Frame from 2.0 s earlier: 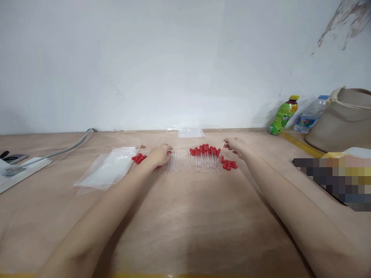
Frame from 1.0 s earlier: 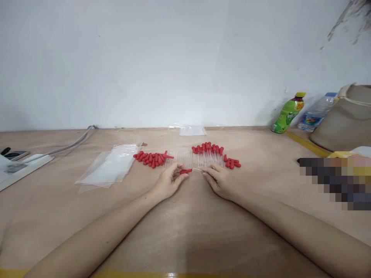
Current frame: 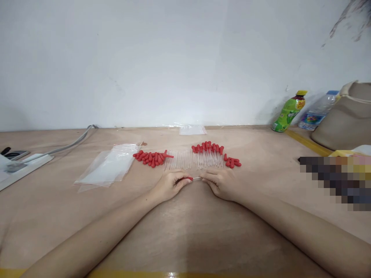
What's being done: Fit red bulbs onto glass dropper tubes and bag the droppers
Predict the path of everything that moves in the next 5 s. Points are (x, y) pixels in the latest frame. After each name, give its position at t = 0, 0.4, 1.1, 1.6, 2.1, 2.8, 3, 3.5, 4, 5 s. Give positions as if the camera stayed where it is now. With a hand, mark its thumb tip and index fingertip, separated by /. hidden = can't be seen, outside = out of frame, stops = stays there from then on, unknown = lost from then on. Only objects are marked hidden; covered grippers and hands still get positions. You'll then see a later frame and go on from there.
red rubber bulb: (188, 178) (192, 177) (190, 178) (190, 178) (190, 175) (188, 174) (187, 176) (188, 179) (188, 181) (224, 147)
glass dropper tube: (198, 178) (198, 172) (198, 178) (198, 179) (198, 176) (199, 175) (200, 175) (200, 178) (198, 180) (230, 151)
left hand: (190, 179)/(194, 180) (194, 181)/(198, 178) (190, 178)/(194, 179) (190, 180)/(194, 180) (190, 178)/(193, 176) (190, 178)/(192, 174) (190, 178)/(193, 175) (192, 182)/(194, 179) (192, 184)/(195, 180) (191, 182)/(196, 170)
right hand: (207, 179)/(201, 180) (206, 176)/(199, 174) (206, 178)/(197, 178) (207, 180)/(201, 180) (204, 177)/(202, 184) (206, 177)/(201, 175) (208, 176)/(205, 178) (205, 177)/(207, 184) (202, 179)/(205, 188) (226, 153)/(228, 161)

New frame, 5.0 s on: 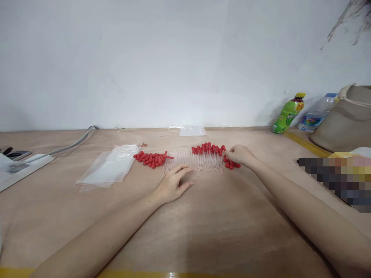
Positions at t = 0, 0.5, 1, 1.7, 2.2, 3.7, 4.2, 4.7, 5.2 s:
red rubber bulb: hidden hidden (230, 157) (231, 150) (206, 178) (208, 176) (205, 177) (205, 178) (204, 181)
left hand: (191, 183)/(195, 171) (191, 183)/(196, 175) (191, 183)/(196, 178) (186, 175)/(187, 175) (196, 161)/(193, 160) (190, 180)/(188, 183) (185, 177)/(186, 178) (183, 180)/(193, 178) (184, 182)/(193, 180)
right hand: (225, 154)/(228, 163) (224, 160)/(226, 161) (226, 161)/(228, 165) (235, 150)/(238, 152) (218, 183)/(213, 184) (210, 178)/(204, 176) (206, 180)/(202, 179) (205, 180)/(200, 179) (204, 182)/(201, 182)

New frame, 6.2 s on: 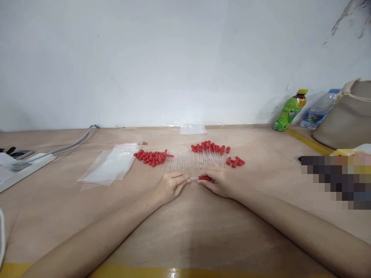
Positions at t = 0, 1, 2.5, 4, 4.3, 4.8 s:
red rubber bulb: (204, 178) (227, 144) hidden hidden hidden hidden
glass dropper tube: (194, 179) (225, 156) hidden hidden hidden hidden
red rubber bulb: (170, 156) (170, 156) (170, 156) (182, 171) (182, 171) (185, 174)
glass dropper tube: hidden hidden hidden (203, 166) (195, 170) (195, 174)
left hand: (188, 182)/(193, 179) (189, 180)/(193, 176) (189, 180)/(193, 179) (184, 173)/(183, 171) (185, 174)/(184, 172) (186, 175)/(189, 175)
right hand: (200, 181)/(200, 180) (224, 143)/(227, 144) (227, 154)/(223, 155) (207, 168)/(202, 167) (202, 174)/(197, 173) (199, 174)/(193, 175)

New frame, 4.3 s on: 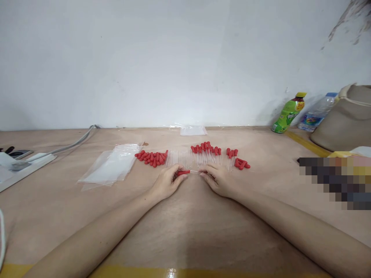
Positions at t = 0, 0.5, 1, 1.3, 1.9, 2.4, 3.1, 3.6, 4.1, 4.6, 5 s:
red rubber bulb: (184, 172) (186, 175) (187, 175) (189, 177) (185, 176) (187, 179) (187, 180) (189, 181) (226, 145) (224, 149) hidden
glass dropper tube: (196, 171) (196, 175) (196, 174) (196, 176) (197, 175) (199, 178) (198, 180) (199, 182) (233, 149) hidden hidden
left hand: (186, 175)/(185, 173) (188, 176)/(190, 176) (188, 176)/(190, 176) (188, 177)/(191, 179) (189, 178)/(191, 175) (191, 181)/(193, 179) (191, 183)/(194, 180) (191, 184)/(194, 176) (186, 178)/(189, 166) (186, 178)/(190, 170) (186, 178)/(190, 171)
right hand: (203, 175)/(199, 174) (201, 175)/(194, 176) (202, 176)/(194, 175) (202, 177)/(196, 178) (206, 176)/(201, 175) (204, 179)/(203, 182) (201, 179)/(203, 187) (200, 182)/(205, 191) (231, 150)/(235, 157) (220, 152)/(226, 157) (221, 156)/(223, 156)

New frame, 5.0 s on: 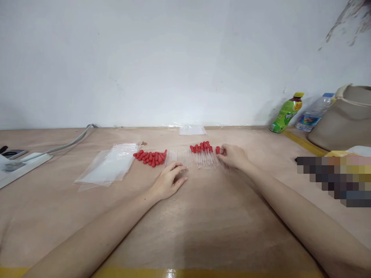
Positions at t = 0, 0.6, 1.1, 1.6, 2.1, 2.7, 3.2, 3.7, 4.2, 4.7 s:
red rubber bulb: hidden hidden hidden (161, 153) (172, 160) (188, 171) (188, 172) (188, 178) stops
glass dropper tube: hidden hidden (208, 156) (197, 177) (195, 180) (200, 169) (197, 175) (197, 178) stops
left hand: (185, 178)/(189, 170) (175, 167)/(175, 165) (165, 158)/(163, 157) (165, 152)/(161, 152) (166, 151)/(160, 152) (187, 174)/(186, 175) (188, 175)/(191, 174) (191, 181)/(192, 180) (192, 179)/(193, 177) (193, 183)/(193, 179)
right hand: (220, 155)/(222, 156) (214, 156)/(218, 158) (217, 161)/(219, 165) (205, 179)/(208, 176) (200, 179)/(203, 180) (207, 172)/(202, 170) (205, 177)/(196, 176) (206, 179)/(198, 180) (207, 178)/(201, 176) (202, 180)/(200, 183)

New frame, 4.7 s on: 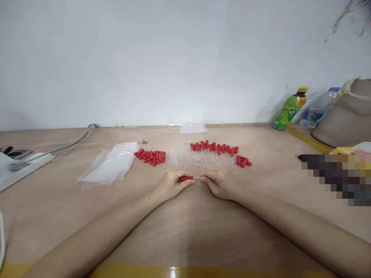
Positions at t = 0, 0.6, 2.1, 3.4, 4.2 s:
red rubber bulb: (187, 178) (188, 178) (223, 143) hidden hidden
red rubber bulb: hidden hidden hidden (240, 155) (226, 153)
left hand: (193, 181)/(194, 178) (195, 182)/(194, 174) (192, 179)/(193, 177) (178, 160)/(179, 164) (181, 164)/(183, 164)
right hand: (203, 178)/(201, 182) (202, 179)/(207, 187) (217, 154)/(220, 157) (239, 153)/(243, 153) (228, 146)/(231, 151)

